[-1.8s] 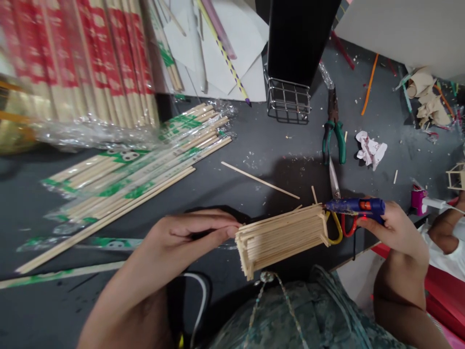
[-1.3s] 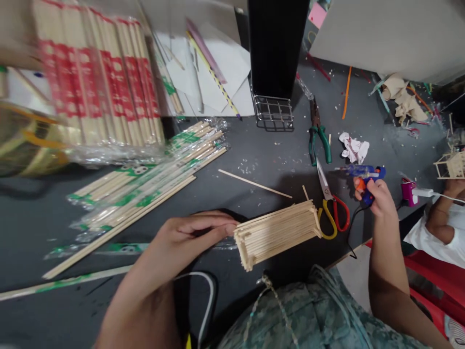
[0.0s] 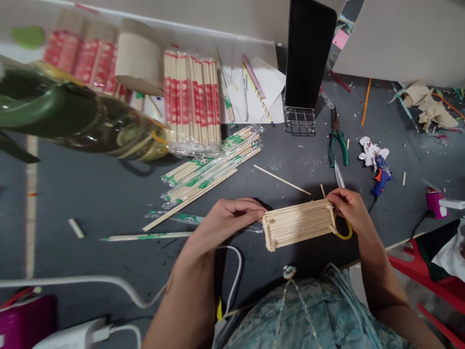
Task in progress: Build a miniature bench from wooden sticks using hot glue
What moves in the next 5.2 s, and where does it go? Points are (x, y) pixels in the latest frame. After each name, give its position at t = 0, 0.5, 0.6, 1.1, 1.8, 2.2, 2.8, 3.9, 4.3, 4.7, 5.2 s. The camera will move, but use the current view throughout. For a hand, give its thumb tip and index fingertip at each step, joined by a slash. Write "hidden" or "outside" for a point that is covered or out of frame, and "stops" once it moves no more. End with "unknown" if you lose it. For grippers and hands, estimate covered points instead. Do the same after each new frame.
left hand: (268, 214)/(267, 215) (267, 214)/(269, 217) (267, 214)/(268, 218) (266, 216)/(268, 219) (267, 218)/(268, 218) (266, 218)/(268, 220) (266, 218)/(268, 218) (265, 218)/(266, 218) (267, 217)/(267, 216) (260, 222)/(261, 203) (270, 213)/(270, 206)
right hand: (328, 196)/(327, 202) (327, 199)/(326, 202) (328, 199)/(326, 202) (327, 200)/(327, 202) (329, 199)/(325, 202) (329, 200)/(326, 202) (328, 200)/(325, 203) (328, 202)/(325, 203) (329, 201)/(325, 202) (338, 208)/(331, 198) (387, 179)/(388, 182)

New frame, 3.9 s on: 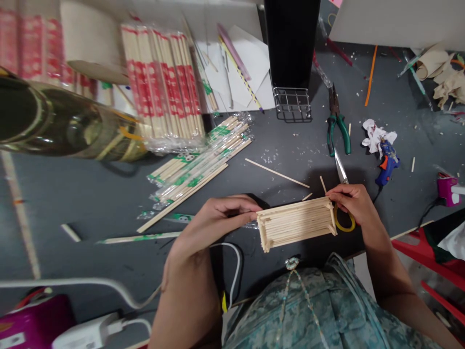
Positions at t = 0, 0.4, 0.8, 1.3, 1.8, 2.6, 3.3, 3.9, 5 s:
blue hot glue gun: (387, 163) (387, 163) (387, 163) (389, 159) (388, 162) (414, 159) (378, 183) (303, 216) (303, 215)
miniature wooden stick bench: (296, 223) (297, 222) (299, 220) (298, 219) (299, 222) (297, 224) (296, 224) (280, 234) (279, 234)
left hand: (259, 215)/(262, 214) (261, 215)/(263, 212) (253, 221)/(256, 199) (262, 211)/(265, 202) (264, 209)/(262, 214) (262, 211)/(259, 216) (258, 213)/(259, 218) stops
right hand: (328, 195)/(325, 196) (329, 193)/(325, 195) (339, 201)/(331, 190) (394, 167)/(394, 170) (389, 168)/(391, 168) (404, 176)/(408, 171) (366, 204)/(365, 195) (308, 237)/(296, 215) (307, 236)/(300, 217)

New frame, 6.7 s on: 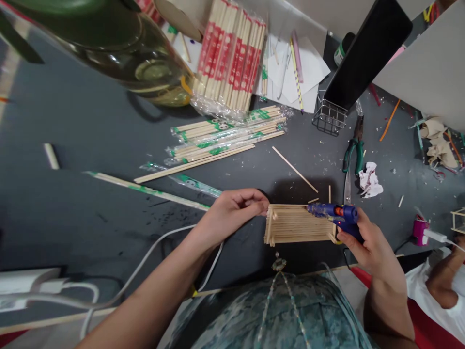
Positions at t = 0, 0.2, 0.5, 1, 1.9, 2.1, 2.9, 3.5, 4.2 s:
blue hot glue gun: (338, 215) (347, 213) (342, 209) (345, 211) (352, 211) (356, 211) (365, 212) (390, 207) (373, 196)
left hand: (269, 204)/(267, 210) (270, 204)/(267, 211) (271, 204)/(267, 210) (272, 204)/(267, 211) (275, 204)/(268, 209) (274, 204)/(268, 209) (273, 205)/(268, 209) (278, 203)/(268, 201) (286, 228)/(279, 208)
right hand: (339, 233)/(335, 216) (347, 232)/(346, 215) (344, 228)/(342, 213) (347, 228)/(345, 212) (354, 227)/(351, 211) (357, 228)/(355, 214) (365, 227)/(362, 211) (395, 218)/(386, 212) (354, 213)/(345, 204)

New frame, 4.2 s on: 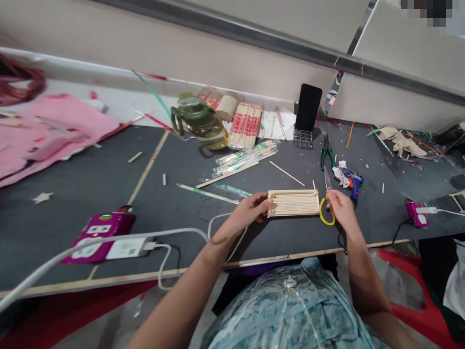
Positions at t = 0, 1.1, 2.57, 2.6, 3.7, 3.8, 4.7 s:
miniature wooden stick bench: (294, 203) (288, 204) (277, 189) stops
thin cut wooden stick: (287, 174) (287, 174) (285, 181) stops
left hand: (276, 202)/(275, 199) (269, 201)/(269, 189) (274, 160)/(272, 167) (275, 160)/(272, 167) (275, 165)/(271, 168) stops
right hand: (331, 194)/(328, 193) (316, 184)/(315, 186) (299, 197)/(300, 201) stops

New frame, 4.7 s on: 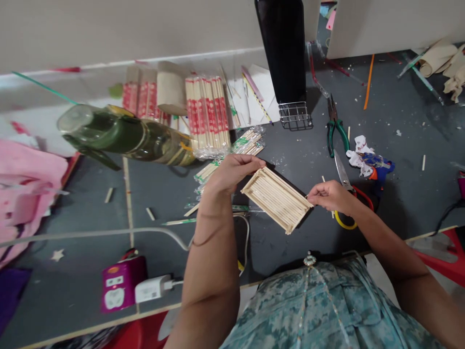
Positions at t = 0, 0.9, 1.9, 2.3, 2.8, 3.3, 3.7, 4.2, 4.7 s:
blue hot glue gun: (379, 167) (380, 167) (331, 182) (298, 174) (292, 172) (292, 172) (294, 173) (299, 176) (305, 182)
right hand: (308, 201)/(310, 204) (383, 177)/(388, 178) (326, 196)/(325, 193) (293, 189)/(292, 181) (287, 187)/(286, 178) (287, 187)/(286, 179) (288, 188)/(288, 181) (295, 192)/(293, 183) (302, 197)/(300, 191)

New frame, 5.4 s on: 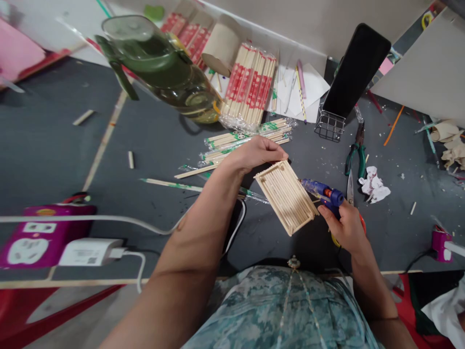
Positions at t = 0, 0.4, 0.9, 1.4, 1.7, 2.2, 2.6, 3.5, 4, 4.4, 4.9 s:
blue hot glue gun: (325, 194) (325, 195) (328, 202) (334, 209) (334, 209) (337, 214) (338, 218) (344, 230) (345, 230) (338, 215) (320, 182)
right hand: (320, 208)/(318, 200) (320, 209)/(318, 199) (324, 216)/(322, 208) (329, 222)/(326, 215) (330, 224)/(326, 217) (332, 228)/(329, 216) (334, 232)/(331, 223) (341, 243)/(337, 233) (342, 244)/(338, 234) (334, 229)/(330, 219) (316, 197)/(313, 186)

